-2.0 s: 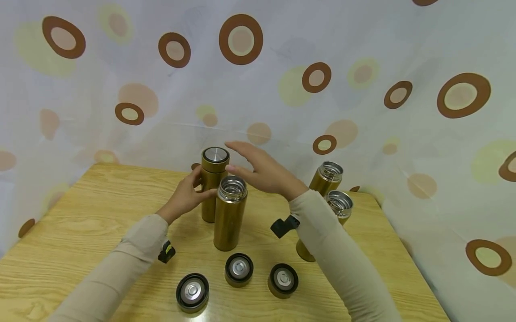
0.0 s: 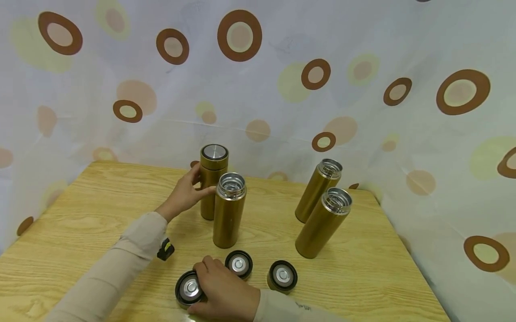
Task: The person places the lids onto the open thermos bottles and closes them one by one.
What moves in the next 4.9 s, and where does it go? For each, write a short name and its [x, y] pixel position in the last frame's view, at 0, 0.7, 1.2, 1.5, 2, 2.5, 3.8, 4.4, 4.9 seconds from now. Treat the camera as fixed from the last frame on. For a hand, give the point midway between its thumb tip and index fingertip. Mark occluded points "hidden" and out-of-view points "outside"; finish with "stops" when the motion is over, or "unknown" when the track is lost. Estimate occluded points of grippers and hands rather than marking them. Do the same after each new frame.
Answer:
gold thermos lid: [190, 290] [190, 287] [212, 280] [231, 283] [257, 285] [260, 279] [282, 223] [277, 200] [262, 178]
left hand: [221, 174] [219, 173] [194, 168] [209, 189] [235, 198] stops
right hand: [200, 286] [198, 284] [217, 276] [235, 278] [259, 279] [263, 273] [285, 217] [281, 193] [268, 171]

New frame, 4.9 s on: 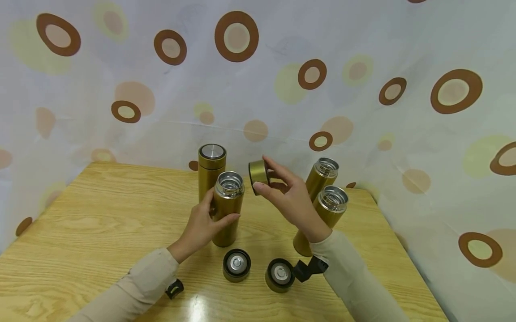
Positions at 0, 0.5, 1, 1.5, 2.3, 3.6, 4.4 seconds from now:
gold thermos lid: [259, 176] [239, 174] [232, 178] [230, 180] stops
right hand: [265, 170] [239, 173] [231, 175] [230, 179] [231, 172] [232, 183] [229, 181]

